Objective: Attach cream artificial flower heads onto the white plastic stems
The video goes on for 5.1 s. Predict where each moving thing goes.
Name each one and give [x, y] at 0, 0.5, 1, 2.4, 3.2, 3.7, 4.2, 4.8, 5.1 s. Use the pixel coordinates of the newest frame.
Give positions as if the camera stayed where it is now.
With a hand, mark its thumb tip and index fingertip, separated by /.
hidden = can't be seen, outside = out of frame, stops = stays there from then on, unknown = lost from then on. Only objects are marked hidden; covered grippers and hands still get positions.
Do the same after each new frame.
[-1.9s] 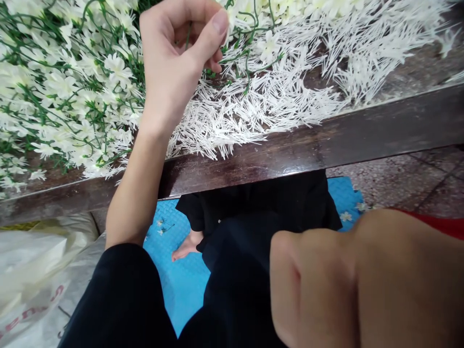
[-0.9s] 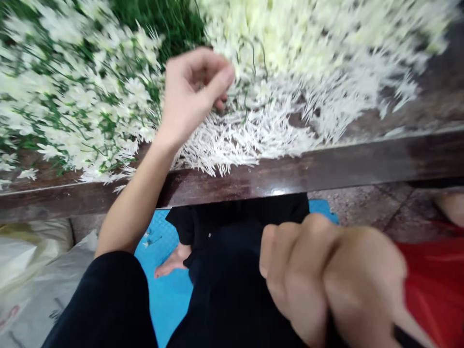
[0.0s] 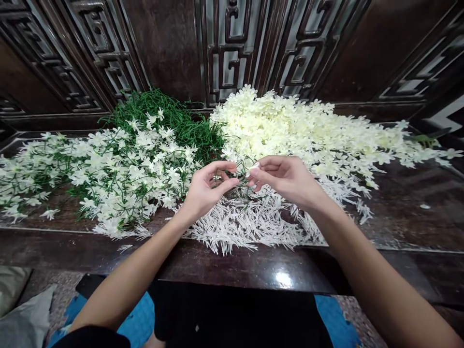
green branched plastic stem: [226, 178] [231, 177] [236, 182] [241, 186] [241, 185] [209, 171] [203, 168] hidden hidden
cream flower head: [254, 168] [250, 180] [252, 181] [248, 186] [249, 183] [218, 182] hidden hidden hidden
green branched plastic stem: hidden hidden hidden hidden hidden hidden [255, 163] [255, 166] [270, 154]
left hand: [240, 182]/[239, 170] [241, 183]/[240, 172] [240, 183]/[241, 186] [244, 188]/[248, 187] [243, 186]/[248, 182] [224, 167]/[227, 159] [209, 156]/[216, 156] [182, 141]/[158, 114] [211, 158]/[212, 140]
right hand: [246, 178]/[248, 179] [248, 185]/[244, 183] [250, 185]/[245, 183] [253, 188]/[245, 192] [251, 186]/[243, 189] [263, 171]/[260, 170] [272, 156]/[267, 155] [264, 171]/[256, 171] [281, 155]/[275, 148]

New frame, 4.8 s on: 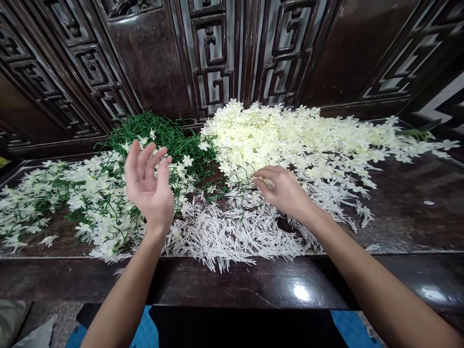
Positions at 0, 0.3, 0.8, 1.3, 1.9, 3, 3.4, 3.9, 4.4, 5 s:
green branched plastic stem: [246, 177] [257, 165] [247, 175] [216, 190] [216, 184] [211, 193] [210, 192] [209, 192] [213, 195] [214, 196]
cream flower head: hidden hidden hidden hidden [252, 187] [228, 189] [227, 188] [227, 189] [231, 193] [234, 196]
white plastic stamen piece: hidden hidden hidden hidden hidden hidden hidden [236, 211] [244, 196] [238, 195]
left hand: [168, 162]/[143, 141] [198, 175]/[196, 159] [232, 197]/[234, 176] [218, 184]/[219, 177] [226, 189]/[223, 176] [226, 191]/[227, 190] [227, 192]/[227, 188] [227, 192]/[227, 188] [232, 197]/[231, 192] [233, 199]/[234, 194]
right hand: [255, 181]/[248, 181] [268, 165]/[261, 159] [251, 176]/[257, 170] [253, 176]/[251, 174] [250, 192]/[245, 186] [238, 222]/[231, 223] [233, 233]/[229, 229] [238, 213]/[230, 214] [242, 206]/[241, 206] [240, 201]/[233, 198]

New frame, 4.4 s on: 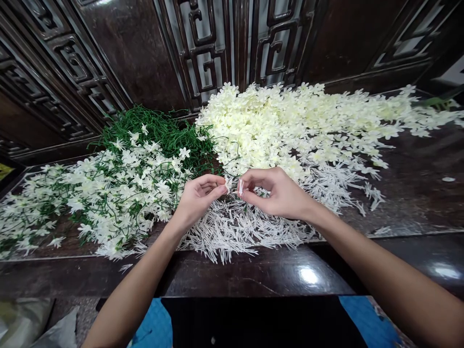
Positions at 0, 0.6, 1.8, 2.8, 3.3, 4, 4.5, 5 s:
green branched plastic stem: [210, 188] [211, 189] [212, 189] [227, 188] [228, 188] [228, 190] [228, 193] [228, 186]
cream flower head: [228, 185] [231, 187] [235, 186] [238, 183] [236, 187] [235, 189] [234, 191] [235, 184]
left hand: [229, 189]/[228, 184] [231, 190]/[231, 186] [231, 190]/[226, 187] [231, 187]/[233, 197] [232, 190]/[235, 201] [232, 193]/[238, 203] [229, 193]/[237, 204] [227, 191]/[235, 194]
right hand: [239, 197]/[238, 198] [237, 192]/[229, 190] [233, 190]/[233, 191] [239, 185]/[236, 190] [237, 188]/[235, 194] [237, 191]/[233, 198] [238, 193]/[232, 199] [238, 188]/[236, 191]

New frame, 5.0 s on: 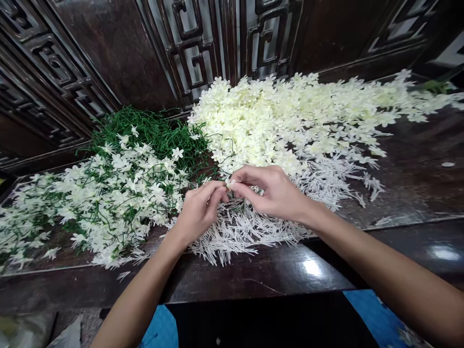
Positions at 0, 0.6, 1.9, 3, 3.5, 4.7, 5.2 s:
green branched plastic stem: [223, 186] [197, 174] [201, 182] [199, 184] [205, 190] stops
cream flower head: [230, 184] [198, 157] hidden hidden hidden hidden hidden
cream flower head: hidden hidden [219, 179] [217, 178] [226, 186] [226, 185] [230, 189]
left hand: [222, 191]/[231, 194] [203, 174]/[196, 165] [218, 181]/[212, 175] [217, 182]/[216, 178] [224, 190]/[227, 185] [226, 189]/[225, 184] [225, 191]/[227, 190]
right hand: [233, 188]/[231, 191] [250, 178]/[245, 183] [227, 210]/[231, 205] [235, 198]/[231, 198] [235, 191]/[237, 191] [235, 190]/[243, 198] [225, 201]/[224, 184]

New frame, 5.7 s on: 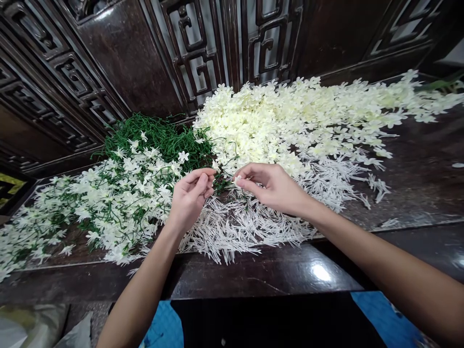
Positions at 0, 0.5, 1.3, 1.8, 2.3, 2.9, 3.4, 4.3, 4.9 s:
green branched plastic stem: [215, 180] [219, 183] [226, 185] [229, 188] [228, 190] [229, 191] [229, 194] [227, 197] [167, 172]
cream flower head: [215, 166] [221, 185] [229, 215] [230, 214] [221, 199] [211, 183] [211, 183] [211, 183] [189, 179]
cream flower head: [238, 181] [234, 187] [239, 178] [236, 183] [236, 183] [233, 187] [233, 190] [231, 193] [157, 153]
white plastic stamen piece: [239, 180] [234, 186] [239, 176] [237, 181] [236, 182] [235, 186] [234, 188] [232, 192] [157, 153]
left hand: [211, 178]/[217, 174] [218, 181]/[222, 176] [222, 186]/[229, 180] [228, 189]/[233, 186] [227, 191]/[233, 190] [230, 194]/[238, 194] [231, 194]/[243, 195] [230, 196]/[242, 197] [161, 163]/[163, 152]
right hand: [234, 185]/[236, 186] [230, 192]/[230, 192] [236, 181]/[237, 184] [234, 187]/[234, 188] [235, 186]/[235, 191] [237, 190]/[236, 196] [238, 191]/[236, 198] [237, 195]/[232, 199] [251, 161]/[251, 164]

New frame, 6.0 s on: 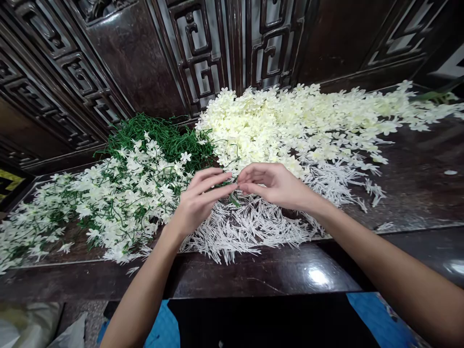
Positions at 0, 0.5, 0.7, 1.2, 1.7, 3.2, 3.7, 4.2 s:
green branched plastic stem: [234, 192] [202, 173] [207, 181] [209, 182] [214, 194] [212, 191] [213, 185] [212, 189]
left hand: [223, 193]/[237, 186] [217, 181]/[199, 179] [213, 178]/[212, 174] [220, 182]/[222, 174] [233, 194]/[236, 186] [231, 192]/[233, 186] [231, 193]/[237, 188] [232, 193]/[232, 189]
right hand: [240, 190]/[237, 186] [249, 177]/[247, 177] [252, 182]/[244, 185] [253, 179]/[240, 182] [237, 191]/[234, 186] [238, 190]/[232, 192] [237, 192]/[233, 194] [232, 196]/[228, 193]

